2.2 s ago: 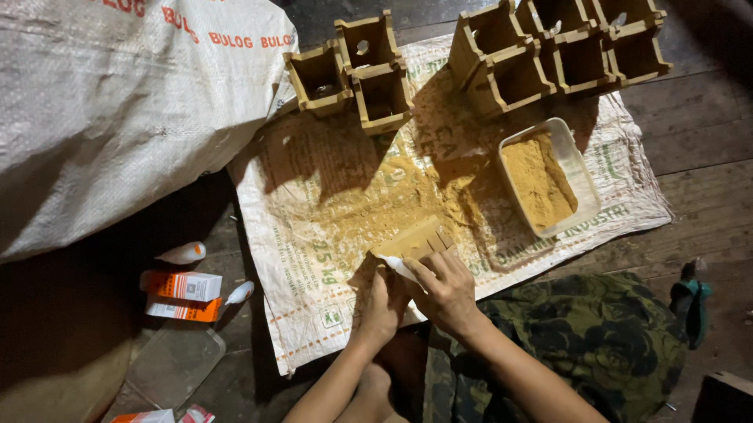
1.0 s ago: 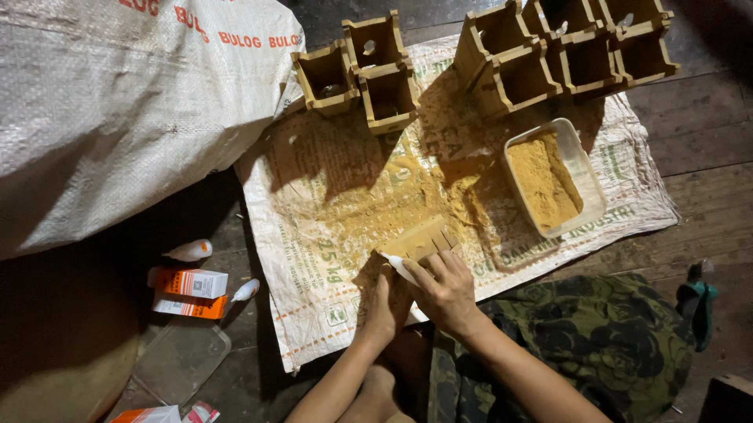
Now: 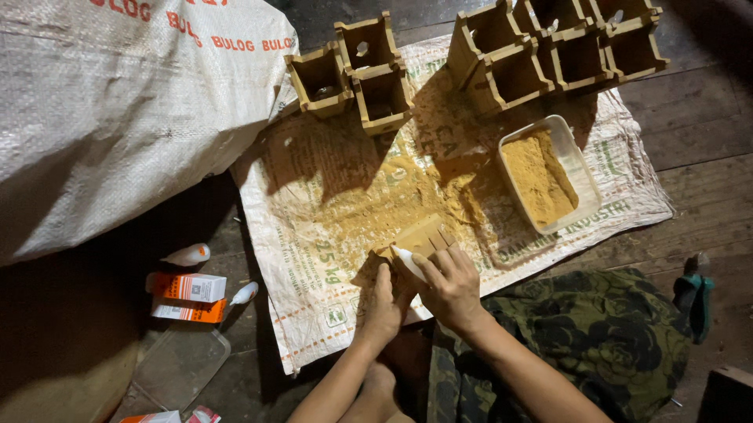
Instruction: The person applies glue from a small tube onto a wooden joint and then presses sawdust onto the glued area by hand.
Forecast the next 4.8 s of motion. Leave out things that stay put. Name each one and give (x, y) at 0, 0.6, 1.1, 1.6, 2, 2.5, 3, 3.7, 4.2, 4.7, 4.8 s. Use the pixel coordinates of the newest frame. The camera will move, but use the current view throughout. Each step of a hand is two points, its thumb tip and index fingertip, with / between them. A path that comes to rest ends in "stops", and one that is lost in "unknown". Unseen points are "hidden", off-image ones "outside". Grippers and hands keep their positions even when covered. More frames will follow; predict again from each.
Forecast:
small white glue bottle: (411, 263) (421, 259) (430, 252) (441, 246) (449, 240) (518, 215) (645, 261) (632, 259) (647, 259) (655, 257) (655, 257)
grooved wooden box: (414, 246) (410, 250) (412, 253) (409, 259) (412, 255) (414, 250) (392, 227) (352, 205) (358, 210) (374, 234) (375, 233)
left hand: (426, 282)/(397, 257) (412, 281)/(398, 272) (410, 283)/(400, 278) (415, 282)/(405, 268) (414, 283)/(396, 264) (416, 282)/(402, 276) (393, 266)/(382, 265) (358, 247)/(348, 244) (363, 251)/(355, 248) (365, 257)/(332, 245) (368, 256)/(334, 245)
right hand: (415, 268)/(415, 260) (423, 263)/(425, 254) (428, 254)/(435, 246) (439, 247)/(446, 243) (451, 243)/(456, 241) (526, 227)/(528, 224) (638, 261)/(652, 267) (644, 276)/(656, 268) (618, 259)/(673, 268) (474, 235)/(478, 229) (475, 232)/(474, 212)

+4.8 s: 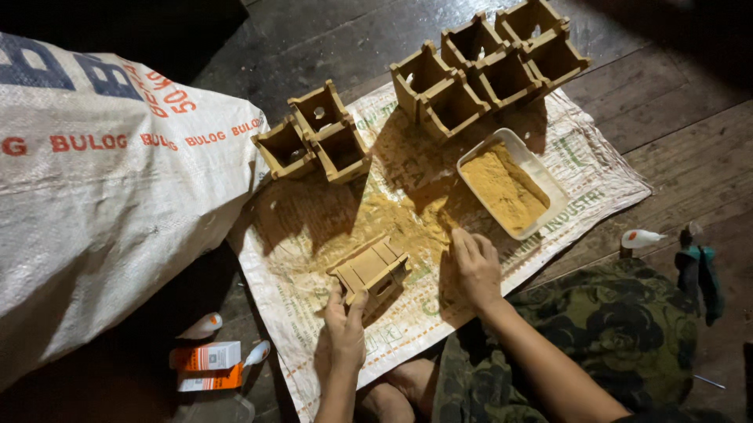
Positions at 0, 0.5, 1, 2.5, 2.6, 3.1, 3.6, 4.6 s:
grooved wooden box: (368, 270) (371, 276) (388, 273) stops
left hand: (363, 294)/(334, 289) (377, 305)/(340, 285) (383, 295)/(362, 281) (387, 294)/(355, 279) stops
right hand: (462, 249)/(455, 231) (428, 242)/(433, 230) (435, 260)/(436, 257) (419, 264)/(421, 253) (436, 245)/(437, 237) (438, 243)/(442, 242) (412, 280)/(420, 272) (443, 234)/(443, 219)

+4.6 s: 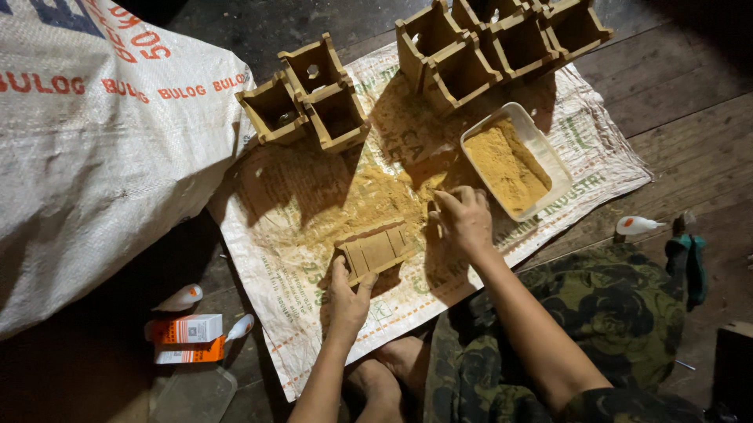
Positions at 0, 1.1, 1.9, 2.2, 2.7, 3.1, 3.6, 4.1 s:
right hand: (438, 211)/(438, 196) (395, 276)/(397, 252) (398, 258)/(410, 228) (406, 255)/(411, 225) (412, 247)/(414, 240) (411, 247)/(410, 241) (414, 246)/(414, 235) (412, 255)/(414, 244)

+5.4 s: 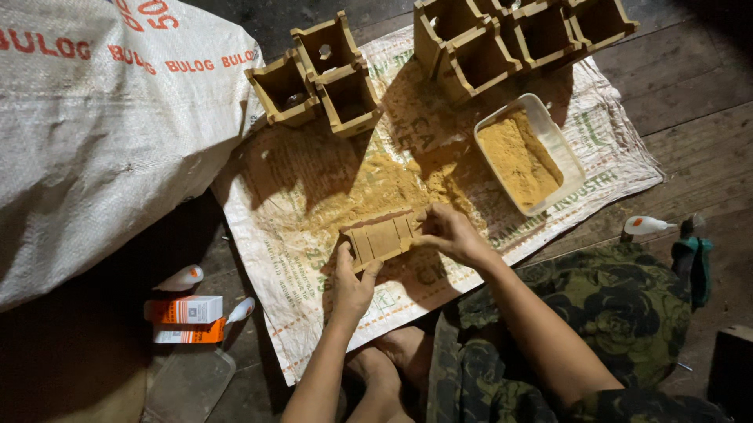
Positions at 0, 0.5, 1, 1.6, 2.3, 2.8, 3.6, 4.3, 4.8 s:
grooved wooden box: (382, 239) (381, 240) (380, 239) (398, 245) stops
left hand: (382, 260)/(348, 242) (382, 259)/(349, 241) (381, 261)/(350, 244) (401, 275)/(368, 251) (394, 277)/(372, 253) (393, 275)/(371, 252) (398, 278)/(369, 255) (384, 279)/(371, 253) (375, 267)/(371, 255)
right hand: (418, 239)/(421, 222) (404, 245)/(419, 218) (449, 213)/(450, 205) (451, 214)/(453, 215) (398, 281)/(393, 266) (397, 283)/(398, 262) (446, 221)/(451, 203) (381, 268)/(383, 263) (375, 297)/(372, 277)

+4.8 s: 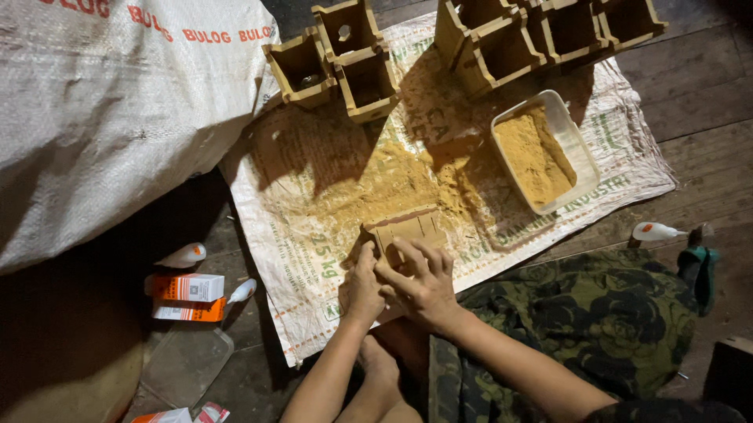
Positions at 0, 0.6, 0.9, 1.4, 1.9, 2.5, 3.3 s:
left hand: (382, 258)/(378, 245) (404, 270)/(382, 249) (405, 270)/(382, 252) (398, 273)/(376, 250) (400, 273)/(376, 250) (402, 273)/(378, 250) (391, 271)/(375, 243)
right hand: (382, 287)/(380, 267) (462, 209)/(461, 204) (455, 212)/(457, 212) (456, 217)/(458, 213) (442, 247)/(447, 243) (438, 241)/(443, 219) (394, 284)/(389, 266)

